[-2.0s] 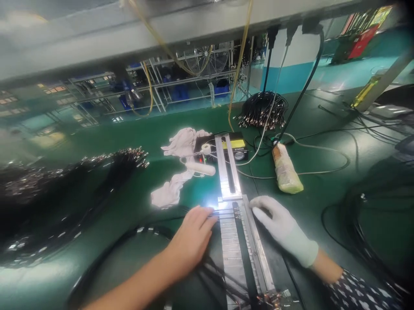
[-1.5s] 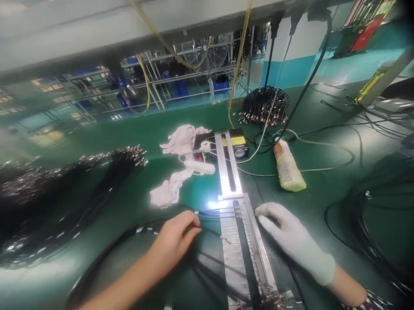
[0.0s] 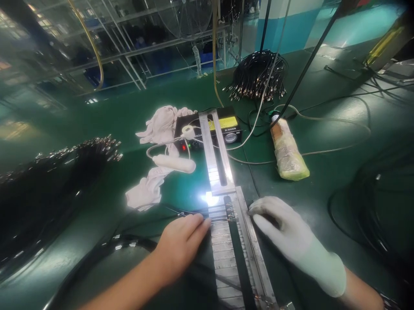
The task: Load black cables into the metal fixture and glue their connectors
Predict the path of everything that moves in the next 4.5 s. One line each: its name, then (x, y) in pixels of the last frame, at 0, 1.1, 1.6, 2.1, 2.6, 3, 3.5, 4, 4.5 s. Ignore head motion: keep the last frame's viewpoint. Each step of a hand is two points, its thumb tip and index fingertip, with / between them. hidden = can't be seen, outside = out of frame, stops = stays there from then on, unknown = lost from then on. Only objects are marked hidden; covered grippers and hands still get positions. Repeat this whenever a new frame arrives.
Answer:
bundle of black cables: hidden hidden (195, 297) outside outside (170, 287) hidden hidden hidden
black cable with metal connector: hidden hidden hidden hidden hidden hidden (205, 240) (217, 236) (219, 229)
left hand: (201, 230)/(209, 223) (195, 232)/(212, 224) (185, 284)/(174, 284) outside outside (157, 276)/(160, 282) (170, 243)/(176, 246) (200, 240)/(212, 238) (196, 237)/(215, 231)
right hand: (258, 215)/(253, 220) (257, 215)/(253, 219) (256, 219)/(253, 222) (256, 221)/(252, 223) (255, 223)/(253, 225) (259, 238)/(253, 238) (259, 233)/(252, 237) (258, 228)/(252, 233) (259, 227)/(251, 231)

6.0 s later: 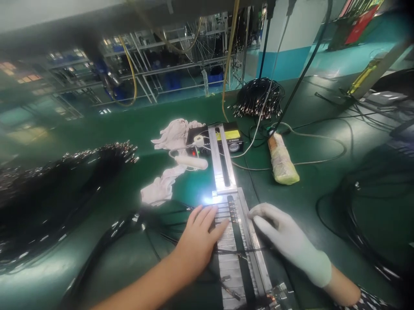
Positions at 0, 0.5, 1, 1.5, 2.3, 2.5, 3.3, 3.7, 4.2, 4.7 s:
black cable with metal connector: (226, 251) (225, 252) (222, 235) (223, 224) stops
black cable with metal connector: hidden hidden hidden hidden hidden hidden hidden hidden (220, 253) (226, 234)
left hand: (209, 231)/(227, 222) (209, 249)/(216, 252) (208, 239)/(217, 241) (211, 229)/(218, 225) (214, 237)/(223, 230) (209, 234)/(221, 228) (211, 238)/(228, 222) (213, 232)/(228, 222) (200, 251)/(207, 254) (208, 239)/(218, 234)
right hand: (255, 215)/(252, 222) (261, 262)/(254, 264) (262, 224)/(260, 229) (259, 220)/(255, 225) (259, 221)/(255, 226) stops

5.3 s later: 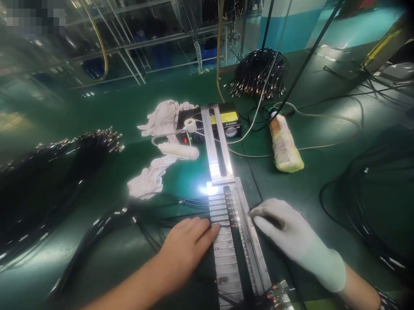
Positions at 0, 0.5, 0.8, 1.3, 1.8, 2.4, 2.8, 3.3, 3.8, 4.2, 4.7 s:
black cable with metal connector: hidden hidden (219, 281) (222, 241) (222, 233) (221, 233) (220, 232) (220, 232) (220, 232) (220, 232) hidden
black cable with metal connector: (215, 281) (215, 281) (215, 281) (215, 281) (215, 281) (215, 281) (209, 283) (223, 241) stops
left hand: (206, 238)/(218, 229) (206, 260)/(217, 256) (199, 278)/(204, 289) (209, 253)/(218, 246) (208, 239)/(220, 237) (202, 245)/(221, 233) (190, 286)/(199, 292) (211, 249)/(226, 244) (212, 244)/(224, 239) (216, 244)/(228, 239) (205, 254)/(225, 242)
right hand: (256, 215)/(252, 221) (256, 218)/(253, 223) (257, 218)/(253, 222) (257, 218)/(253, 222) (257, 217)/(253, 222) (257, 215)/(252, 221) (259, 221)/(254, 227) (257, 220)/(253, 226) (257, 218)/(252, 223) (257, 218)/(252, 223) (256, 215)/(250, 206)

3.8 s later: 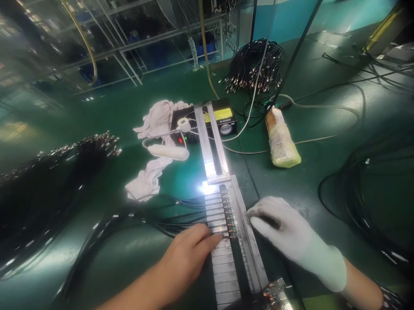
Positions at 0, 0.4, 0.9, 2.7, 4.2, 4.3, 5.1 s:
black cable with metal connector: (221, 238) (222, 239) (220, 238) (219, 229) (219, 229) (219, 229) hidden
bundle of black cables: (235, 306) (235, 306) (235, 306) hidden (209, 288) stops
left hand: (208, 245)/(221, 238) (212, 244)/(224, 238) (202, 254)/(222, 242) unknown
right hand: (253, 216)/(248, 221) (253, 216)/(248, 221) (252, 214)/(246, 205) (262, 215)/(254, 211) (264, 220)/(254, 211) (264, 227)/(252, 218) (264, 236)/(242, 233)

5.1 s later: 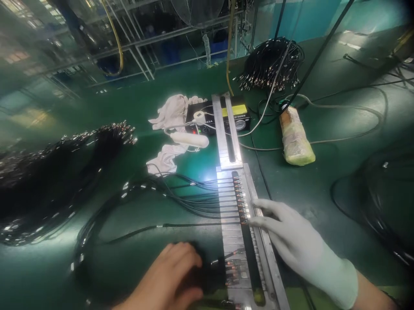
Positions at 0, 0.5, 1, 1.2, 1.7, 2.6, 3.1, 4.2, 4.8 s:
black cable with metal connector: (221, 257) (228, 235) (232, 229) stops
black cable with metal connector: hidden hidden hidden hidden hidden (225, 253) (226, 243) (234, 236) (232, 236)
left hand: (198, 280)/(201, 272) (207, 244)/(219, 241) (209, 237)/(226, 230) (211, 237)/(225, 230) (210, 240)/(226, 230) (196, 264)/(196, 271) (213, 250)/(217, 253) (218, 255)/(233, 235) (211, 258)/(230, 246)
right hand: (274, 227)/(252, 222) (272, 221)/(253, 213) (270, 218)/(256, 209) (270, 217)/(256, 209) (269, 217)/(254, 209) (273, 226)/(259, 219) (272, 225)/(259, 219) (272, 220)/(260, 220) (271, 227)/(261, 227)

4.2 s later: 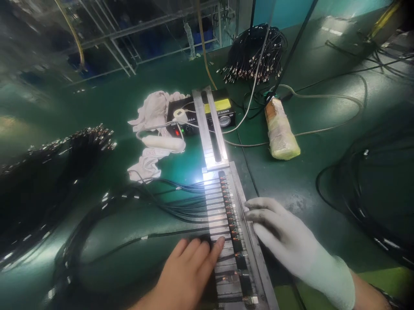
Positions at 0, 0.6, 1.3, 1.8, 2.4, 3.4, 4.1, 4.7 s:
black cable with metal connector: hidden hidden hidden hidden hidden hidden (220, 284) (229, 267)
left hand: (206, 263)/(221, 239) (197, 269)/(218, 252) (205, 274)/(223, 252) (199, 267)/(220, 247) (196, 268)/(216, 249) (214, 268)/(225, 261) (202, 292)/(213, 295) (212, 283)/(230, 267)
right hand: (259, 221)/(247, 221) (258, 228)/(248, 228) (260, 226)/(249, 227) (258, 225)/(248, 227) (260, 232)/(252, 235) (261, 230)/(251, 232) (263, 241)/(253, 239) (263, 237)/(252, 236)

